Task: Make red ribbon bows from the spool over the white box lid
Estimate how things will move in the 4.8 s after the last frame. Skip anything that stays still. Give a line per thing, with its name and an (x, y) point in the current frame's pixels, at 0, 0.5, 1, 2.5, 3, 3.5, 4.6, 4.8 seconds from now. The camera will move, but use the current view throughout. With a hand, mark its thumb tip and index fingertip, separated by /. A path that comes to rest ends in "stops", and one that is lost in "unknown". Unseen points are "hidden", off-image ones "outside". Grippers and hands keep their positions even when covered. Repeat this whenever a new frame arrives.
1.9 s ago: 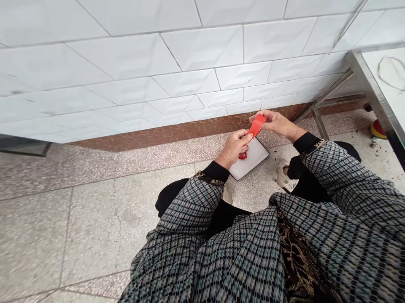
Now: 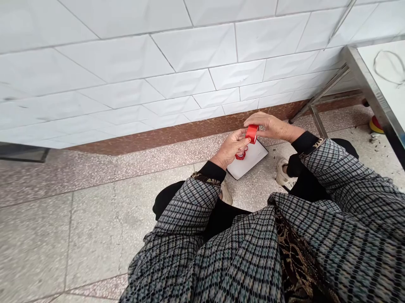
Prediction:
red ribbon on white spool: (252, 133) (256, 120) (252, 121) (251, 121) (250, 123) (253, 128) (254, 121) (255, 119)
left hand: (254, 139)/(250, 133) (252, 130)/(245, 138) (253, 128)/(248, 139) (252, 129)/(245, 135) (252, 128)/(249, 126) (252, 132)/(247, 132) (250, 127)/(246, 133) (249, 124)/(245, 134)
right hand: (250, 137)/(244, 128) (255, 124)/(252, 116) (251, 125)/(248, 119) (247, 127)/(247, 125) (247, 127)/(247, 127) (256, 131)/(247, 125) (257, 126)/(249, 115) (257, 124)/(249, 113)

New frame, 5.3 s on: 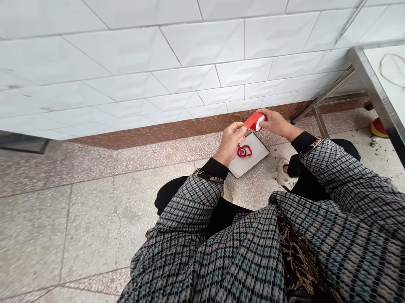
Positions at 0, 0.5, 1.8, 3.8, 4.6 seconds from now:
left hand: (250, 123)/(244, 129) (253, 121)/(245, 134) (257, 126)/(255, 136) (252, 123)/(250, 134) (256, 125)/(253, 137)
right hand: (260, 125)/(253, 116) (256, 124)/(252, 115) (253, 120)/(251, 118) (257, 123)/(253, 115) (252, 123)/(250, 121)

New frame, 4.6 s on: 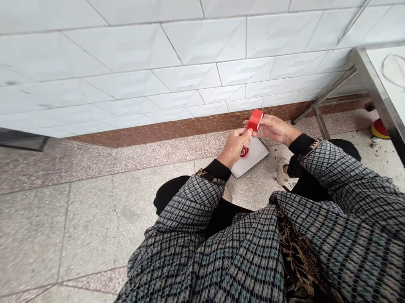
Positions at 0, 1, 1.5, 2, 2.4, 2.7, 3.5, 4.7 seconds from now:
red ribbon on white spool: (256, 120) (255, 120) (255, 121) (255, 124) (256, 128) (260, 123) (257, 120) (256, 120)
left hand: (257, 124)/(254, 137) (257, 125)/(255, 139) (256, 128)/(250, 125) (258, 129)/(254, 125) (258, 131)/(252, 129) (255, 126)/(245, 138) (256, 126)/(253, 137) (258, 130)/(253, 139)
right hand: (253, 122)/(251, 121) (253, 122)/(253, 122) (253, 124)/(249, 124) (252, 126)/(249, 123) (256, 131)/(253, 124) (263, 126)/(257, 120) (257, 123)/(254, 120) (252, 124)/(249, 124)

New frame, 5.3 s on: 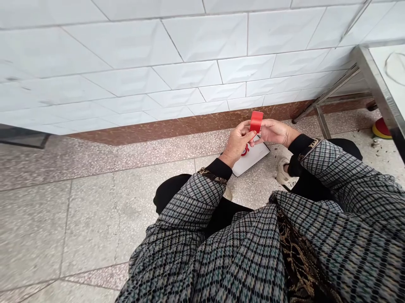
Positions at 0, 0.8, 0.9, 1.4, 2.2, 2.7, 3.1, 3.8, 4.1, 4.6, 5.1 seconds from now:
red ribbon on white spool: (256, 121) (260, 115) (278, 93) (313, 86) (258, 107) (256, 116) (257, 117) (264, 114) (262, 119) (264, 114) (261, 115)
left hand: (257, 131)/(255, 124) (254, 128)/(251, 127) (254, 145)/(253, 142) (70, 102)/(125, 83) (262, 112)/(255, 113) (259, 112)/(252, 124) (254, 118)/(250, 121) (252, 118)/(248, 123) (252, 113)/(246, 122) (259, 119)/(251, 130) (259, 118)/(252, 129)
right hand: (252, 124)/(249, 126) (259, 118)/(257, 108) (274, 100)/(273, 91) (305, 90)/(305, 82) (263, 108)/(253, 99) (263, 113)/(253, 106) (263, 115)/(255, 108) (269, 117)/(259, 107) (267, 120)/(256, 110) (268, 118)/(259, 106) (263, 120)/(258, 114)

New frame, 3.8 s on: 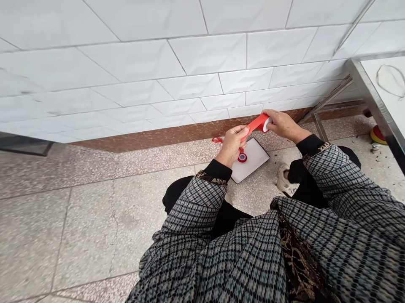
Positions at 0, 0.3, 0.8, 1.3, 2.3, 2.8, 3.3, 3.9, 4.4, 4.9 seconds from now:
left hand: (252, 126)/(248, 131) (251, 121)/(246, 130) (258, 127)/(251, 138) (258, 127)/(252, 137) (262, 129)/(259, 138) (260, 131)/(255, 125) (261, 135)/(257, 128) (258, 134)/(251, 139) (256, 130)/(250, 140) (258, 130)/(252, 141)
right hand: (268, 125)/(259, 114) (266, 128)/(256, 118) (267, 126)/(259, 114) (263, 128)/(258, 122) (259, 123)/(256, 121) (255, 125)/(254, 124) (256, 129)/(253, 123) (267, 129)/(257, 122) (262, 129)/(258, 123) (259, 130)/(256, 123)

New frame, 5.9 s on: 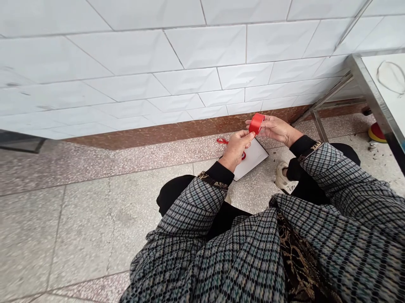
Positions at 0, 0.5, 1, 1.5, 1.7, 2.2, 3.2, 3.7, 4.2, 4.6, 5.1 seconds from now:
red ribbon on white spool: (256, 123) (255, 124) (259, 125) (261, 123) (264, 118) (260, 121) (257, 122) (255, 123) (260, 129) (263, 126) (260, 123)
left hand: (257, 131)/(250, 136) (258, 131)/(256, 125) (254, 131)/(251, 131) (252, 129)/(248, 135) (251, 130)/(247, 135) (255, 130)/(248, 139) (255, 131)/(251, 129) unknown
right hand: (253, 125)/(252, 121) (253, 126)/(253, 125) (262, 129)/(255, 122) (265, 126)/(257, 119) (266, 124)/(258, 116) (260, 124)/(258, 120) (254, 126)/(252, 125) (252, 128)/(249, 126) (261, 133)/(252, 126) (265, 130)/(254, 121) (261, 128)/(254, 119)

